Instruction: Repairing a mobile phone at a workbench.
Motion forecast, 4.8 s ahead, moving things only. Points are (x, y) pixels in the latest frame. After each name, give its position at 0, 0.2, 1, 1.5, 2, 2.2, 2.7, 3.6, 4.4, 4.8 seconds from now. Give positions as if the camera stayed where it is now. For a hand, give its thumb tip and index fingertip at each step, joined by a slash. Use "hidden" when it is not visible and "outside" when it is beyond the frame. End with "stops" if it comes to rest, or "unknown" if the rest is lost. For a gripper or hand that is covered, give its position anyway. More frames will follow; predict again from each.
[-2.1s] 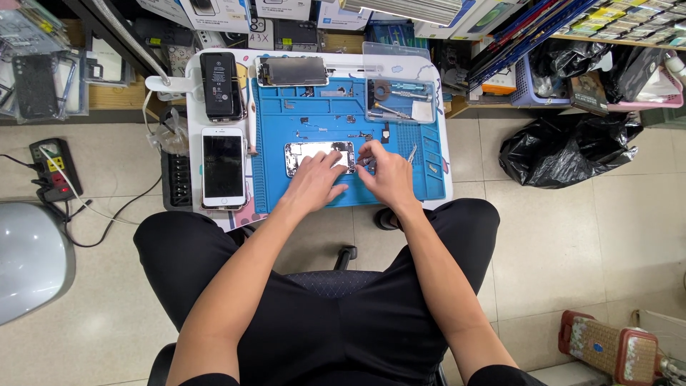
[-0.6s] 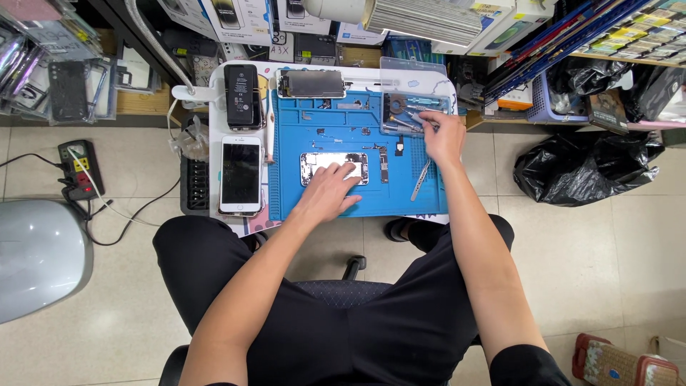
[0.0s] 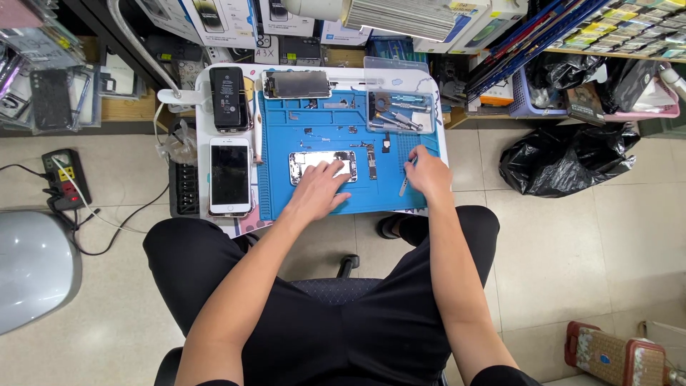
metal tweezers: (407, 177) (409, 179) (416, 162) (386, 177) (382, 177) (375, 180) (372, 180) (372, 178) (375, 178) (378, 176)
right hand: (408, 166)/(412, 162) (410, 169)/(409, 166) (393, 165)/(385, 168) (371, 185)/(372, 181) (364, 182)/(365, 178) stops

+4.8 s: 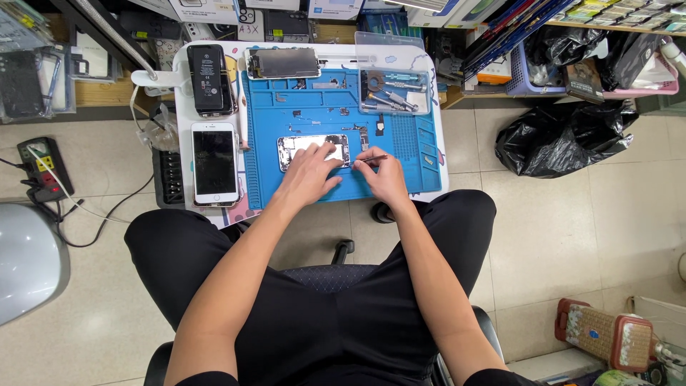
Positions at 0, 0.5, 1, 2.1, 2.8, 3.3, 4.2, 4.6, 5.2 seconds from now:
metal tweezers: (371, 160) (378, 151) (381, 150) (380, 160) (370, 160) (328, 181) (325, 184) (325, 184) (347, 167)
small metal bracket: hidden hidden hidden hidden hidden (303, 184) (298, 188) (299, 188) (319, 186)
left hand: (338, 179)/(340, 165) (340, 164)/(343, 162) (342, 158)/(345, 159) (339, 150)/(344, 147) (333, 162)/(337, 153) (305, 161)/(306, 158) stops
right hand: (355, 165)/(355, 162) (361, 155)/(360, 154) (364, 153)/(362, 154) (353, 158)/(353, 154) (348, 158)/(349, 153) (313, 184)/(313, 182) (311, 188)/(311, 186) (311, 188)/(311, 186) (325, 170)/(324, 167)

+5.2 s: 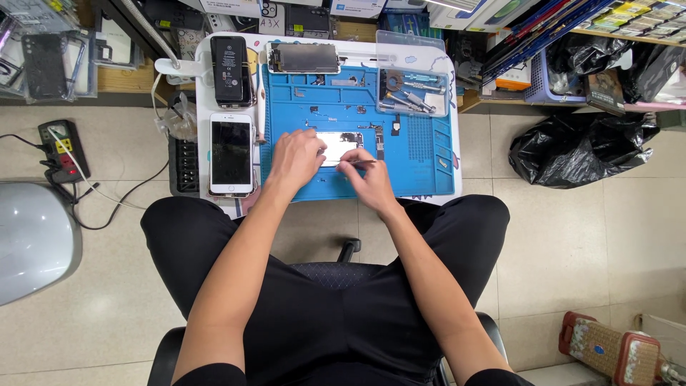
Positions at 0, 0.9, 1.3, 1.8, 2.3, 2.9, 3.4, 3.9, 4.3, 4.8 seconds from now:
metal tweezers: (361, 163) (362, 155) (363, 154) (369, 152) (369, 153) (368, 156) (369, 156) (386, 151) (397, 133) (387, 138)
black flex cable assembly: (350, 138) (350, 138) (350, 138) (355, 138) (356, 139) (355, 139) (352, 145) (353, 133) (347, 121) (342, 123)
left hand: (322, 154)/(322, 151) (346, 156)/(351, 133) (349, 155)/(348, 135) (354, 160)/(351, 136) (355, 159)/(351, 137) (354, 158)/(352, 138) (353, 157)/(353, 141) (358, 154)/(346, 117) (353, 138)/(350, 127) (346, 135)/(354, 130)
right hand: (339, 164)/(338, 161) (365, 157)/(359, 157) (365, 156)/(360, 156) (366, 156)/(365, 150) (364, 161)/(368, 153) (363, 162)/(366, 153) (363, 159)/(364, 154) (364, 153)/(374, 147) (397, 138)/(378, 126) (391, 143)/(397, 121)

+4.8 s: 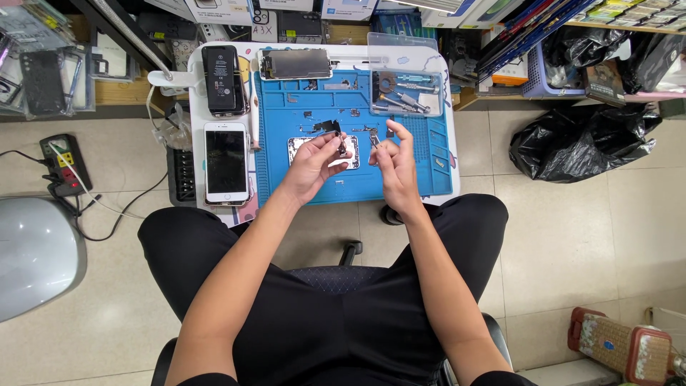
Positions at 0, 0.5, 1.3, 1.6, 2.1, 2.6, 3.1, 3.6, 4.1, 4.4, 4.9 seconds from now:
metal tweezers: (376, 143) (375, 148) (361, 155) (360, 156) stops
black flex cable assembly: (332, 129) (328, 130) (340, 138) (341, 139) (341, 140) (342, 141) (342, 142) (343, 144) (345, 145) (343, 147) (343, 151)
left hand: (337, 140)/(345, 135) (330, 136)/(340, 136) (346, 150)/(351, 147) (347, 153)/(351, 148) (347, 154)/(352, 150) (347, 156)/(352, 152) (348, 156)/(353, 152) (346, 159)/(353, 156) (349, 160)/(354, 162) (348, 160)/(352, 164) (347, 153)/(356, 151)
right hand: (381, 147)/(385, 125) (375, 149)/(362, 134) (363, 155)/(351, 150) (361, 158)/(351, 151) (361, 158)/(350, 149) (358, 160)/(349, 151) (359, 158)/(350, 151) (356, 162)/(348, 157) stops

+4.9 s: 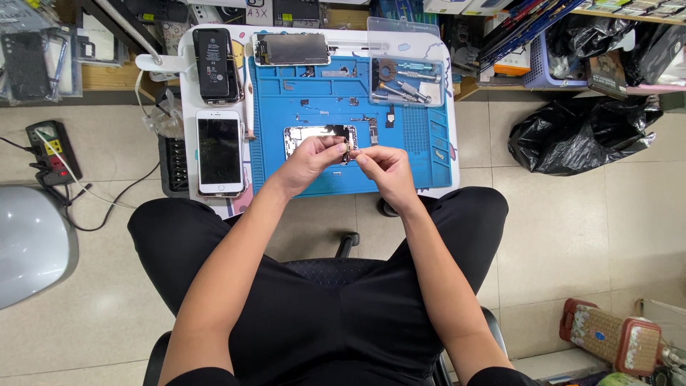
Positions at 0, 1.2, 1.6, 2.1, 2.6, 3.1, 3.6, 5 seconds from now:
black flex cable assembly: (342, 143) (340, 135) (341, 135) (340, 133) (339, 131) (330, 126) (325, 120) (333, 117)
left hand: (346, 145)/(355, 143) (346, 149)/(352, 144) (346, 149)/(351, 145) (346, 146)/(353, 143) (344, 142)/(350, 141) (341, 138)/(342, 132) (344, 139)/(343, 127) (341, 141)/(340, 123)
right hand: (356, 158)/(350, 154) (358, 152)/(349, 151) (354, 158)/(348, 156) (356, 149)/(348, 154) (358, 144)/(349, 148) (347, 158)/(348, 155) (365, 143)/(356, 141) (361, 145)/(345, 149)

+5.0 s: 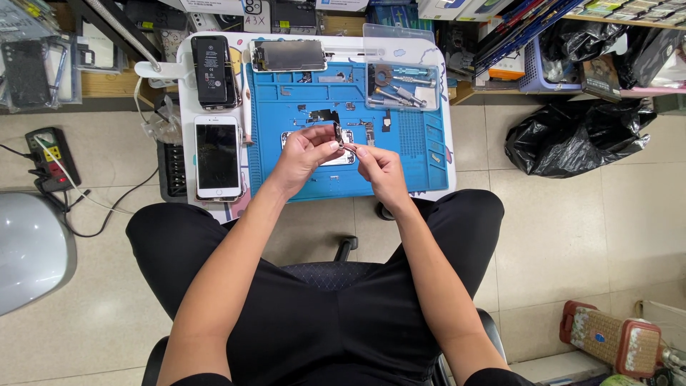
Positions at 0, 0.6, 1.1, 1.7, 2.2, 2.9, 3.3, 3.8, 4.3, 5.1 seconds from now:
metal tweezers: (354, 150) (358, 151) (357, 155) (355, 156) (355, 161) (360, 163) (355, 161) (356, 162) (363, 159) (365, 164)
black flex cable assembly: (331, 121) (346, 124) (351, 125) (348, 125) (338, 154) (325, 131) (332, 126) (333, 127) (344, 137) (336, 164)
left hand: (339, 145)/(338, 127) (342, 148)/(340, 130) (343, 150)/(343, 131) (343, 153)/(346, 140) (343, 151)/(345, 141) (337, 150)/(338, 143) (339, 144)/(340, 142) (336, 144)/(337, 145) (339, 144)/(341, 143) (342, 156)/(346, 153)
right hand: (359, 149)/(343, 153) (352, 154)/(344, 140) (354, 151)/(344, 148) (352, 156)/(345, 158) (356, 151)/(347, 165) (346, 156)/(345, 164) (351, 156)/(344, 158) (347, 159)/(345, 159) (350, 153)/(347, 153) (354, 154)/(349, 154)

